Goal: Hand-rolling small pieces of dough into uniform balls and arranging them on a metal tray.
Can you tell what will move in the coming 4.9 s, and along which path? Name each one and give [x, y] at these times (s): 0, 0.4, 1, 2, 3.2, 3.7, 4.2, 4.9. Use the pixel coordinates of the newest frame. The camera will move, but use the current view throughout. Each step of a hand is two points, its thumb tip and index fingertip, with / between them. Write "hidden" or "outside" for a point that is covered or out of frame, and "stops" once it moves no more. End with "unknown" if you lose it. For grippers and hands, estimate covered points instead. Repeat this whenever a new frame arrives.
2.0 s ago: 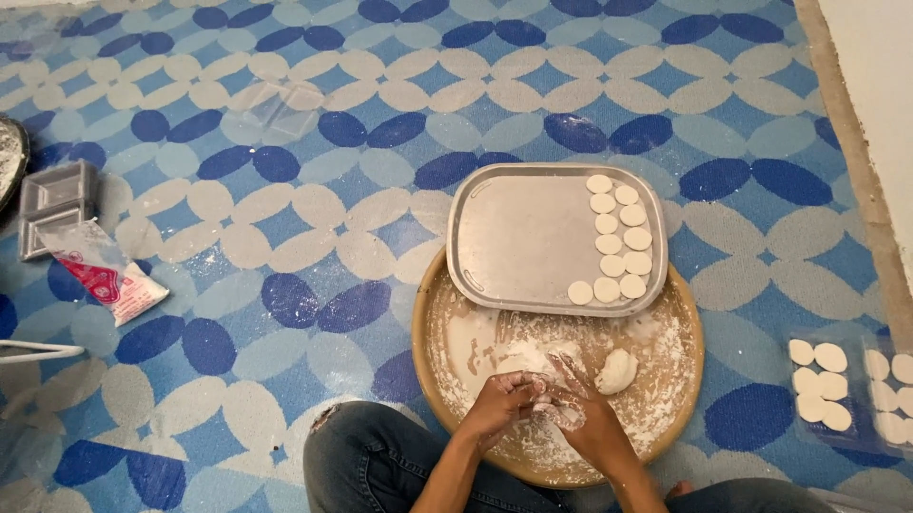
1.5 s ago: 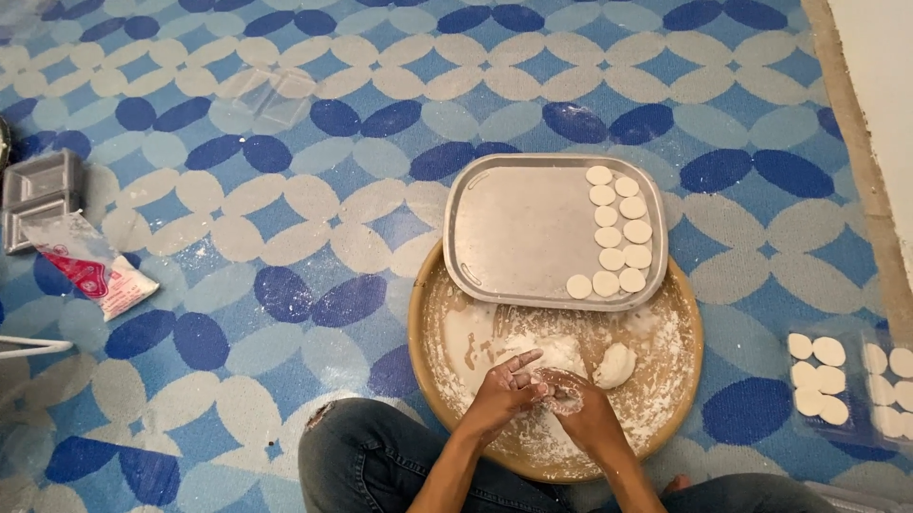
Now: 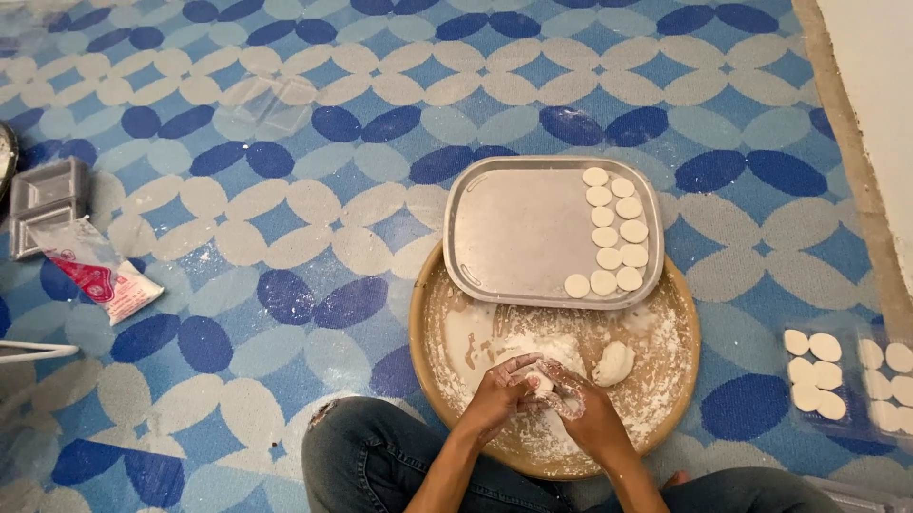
small white dough piece: [541, 383] [542, 382] [541, 393] [521, 367] [544, 390] [540, 381] stops
left hand: [535, 381]/[540, 358] [526, 379]/[536, 376] [538, 393]/[543, 357] [535, 371]/[537, 352] [519, 363]/[551, 356] [536, 384]/[539, 354] [531, 386]/[535, 352] [542, 393]/[532, 348]
right hand: [548, 410]/[550, 372] [555, 410]/[550, 371] [554, 421]/[539, 381] [573, 403]/[581, 359] [548, 399]/[549, 378] [553, 417]/[556, 368] [564, 402]/[558, 367] [554, 406]/[547, 375]

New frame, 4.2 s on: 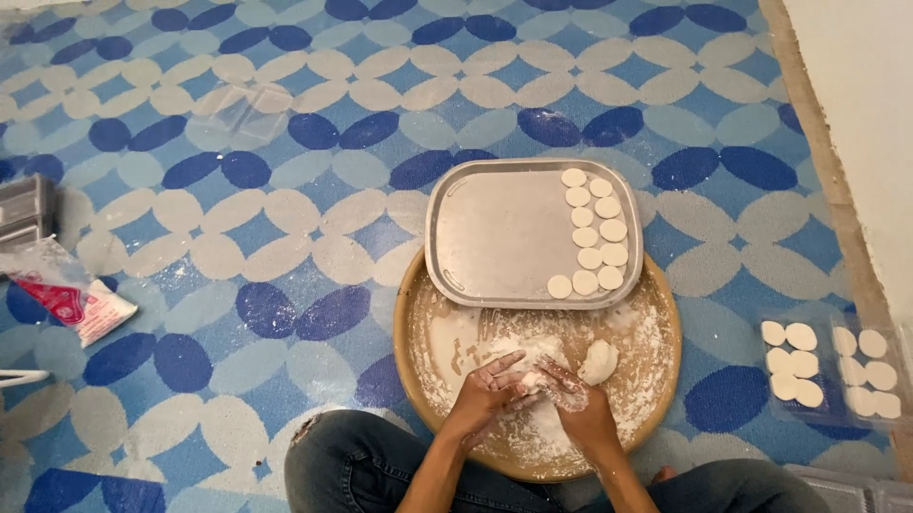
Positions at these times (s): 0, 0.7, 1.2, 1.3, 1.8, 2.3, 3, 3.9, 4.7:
small white dough piece: [532, 380] [531, 385] [540, 399] [537, 397] [527, 394] [534, 375] [532, 393] [528, 399] [534, 392]
left hand: [520, 389]/[523, 355] [531, 396]/[519, 351] [532, 395]/[533, 361] [532, 405]/[541, 365] [528, 388]/[527, 350] [519, 379]/[527, 356] [520, 393]/[525, 380] [524, 404]/[522, 357] [513, 393]/[529, 364]
right hand: [554, 403]/[546, 369] [544, 409]/[536, 378] [548, 410]/[546, 381] [537, 407]/[539, 395] [544, 415]/[534, 379] [545, 416]/[544, 379] [544, 405]/[536, 377] [553, 421]/[524, 387] [544, 406]/[545, 379]

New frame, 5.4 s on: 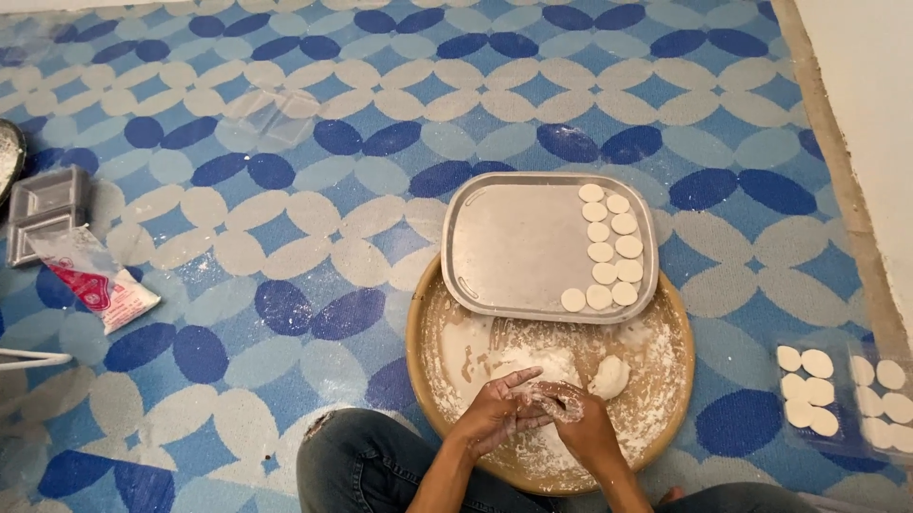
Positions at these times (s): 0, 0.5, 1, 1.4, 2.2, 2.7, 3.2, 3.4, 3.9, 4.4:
small white dough piece: [542, 402] [535, 407] [535, 399] [549, 407] [534, 409] [553, 394] [543, 403] [547, 403] [532, 391] [525, 386]
left hand: [526, 405]/[538, 370] [535, 407]/[532, 363] [533, 404]/[538, 387] [506, 366]/[547, 391] [482, 361]/[536, 363] [554, 417]/[547, 372] [547, 420]/[545, 390] [563, 432]/[552, 380] [534, 391]/[536, 375] [533, 387]/[537, 385]
right hand: [548, 412]/[541, 392] [547, 428]/[547, 377] [546, 429]/[548, 385] [564, 428]/[546, 398] [536, 422]/[530, 399] [574, 401]/[563, 382] [554, 411]/[558, 389] [561, 401]/[560, 386] [566, 393]/[555, 377] [575, 390]/[563, 376]

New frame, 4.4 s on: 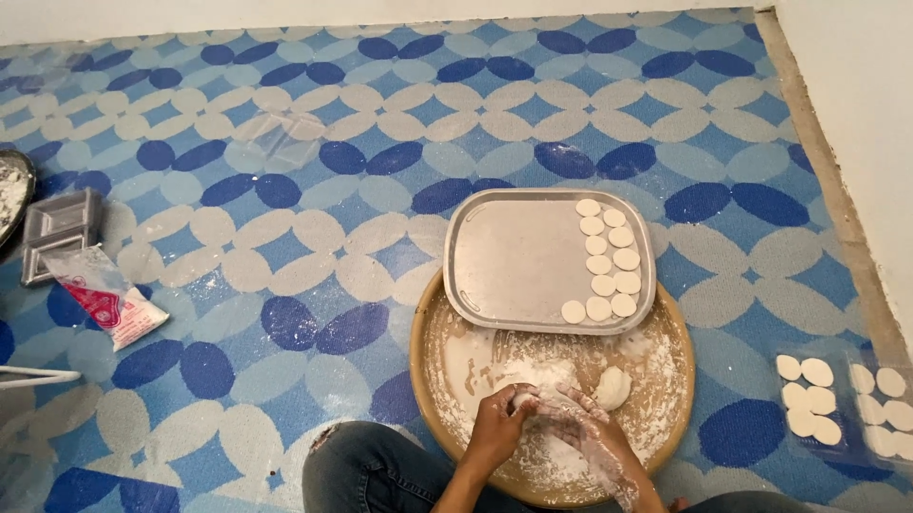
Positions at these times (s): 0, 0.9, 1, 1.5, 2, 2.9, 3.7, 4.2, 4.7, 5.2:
small white dough piece: [526, 402] [531, 412] [531, 411] [533, 411] [539, 414] [544, 415] [539, 419] [540, 417] [537, 408] [544, 416]
left hand: [534, 403]/[538, 401] [532, 413]/[532, 391] [532, 419]/[530, 386] [539, 419]/[536, 387] [529, 411]/[538, 383] [532, 408]/[544, 385] [533, 416]/[537, 387] [539, 415]/[533, 381] [535, 413]/[530, 384] [542, 421]/[541, 386]
right hand: [577, 405]/[565, 391] [553, 444]/[533, 400] [552, 447]/[536, 399] [536, 430]/[535, 411] [549, 441]/[558, 391] [547, 429]/[551, 398] [554, 431]/[549, 406] [560, 442]/[551, 404] [543, 445]/[540, 393] [547, 426]/[545, 408]

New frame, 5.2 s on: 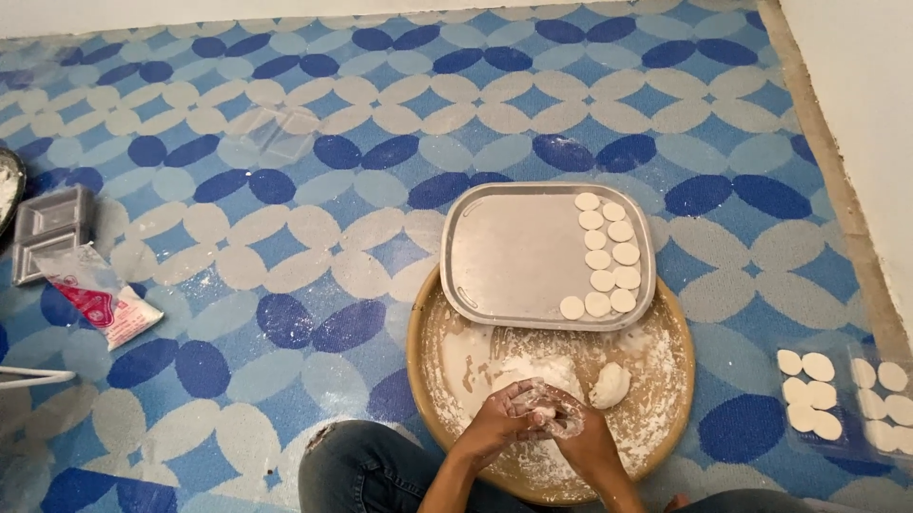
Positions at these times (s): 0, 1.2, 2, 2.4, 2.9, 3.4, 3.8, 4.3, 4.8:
left hand: [541, 418]/[540, 383] [529, 411]/[528, 378] [527, 402]/[524, 377] [542, 421]/[538, 388] [532, 422]/[532, 373] [524, 401]/[525, 376] [528, 408]/[535, 380] stops
right hand: [546, 423]/[544, 405] [549, 439]/[549, 393] [542, 450]/[550, 399] [568, 449]/[548, 397] [547, 441]/[538, 408] [552, 441]/[548, 400] [548, 432]/[543, 405] [553, 436]/[546, 401] [550, 444]/[554, 391]

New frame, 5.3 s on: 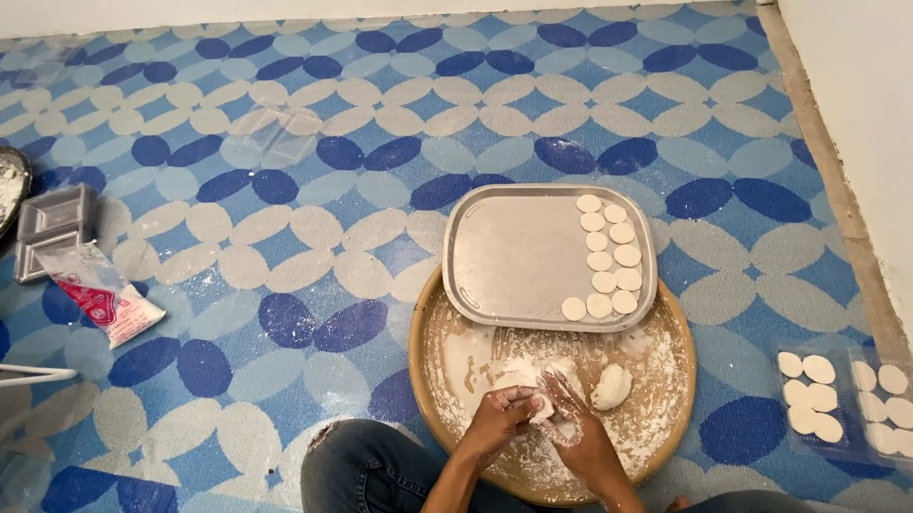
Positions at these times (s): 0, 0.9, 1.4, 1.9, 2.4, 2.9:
right hand: [550, 438]/[548, 385] [560, 430]/[557, 405] [555, 455]/[546, 402] [551, 436]/[548, 410] [554, 429]/[556, 392] [551, 424]/[555, 406]

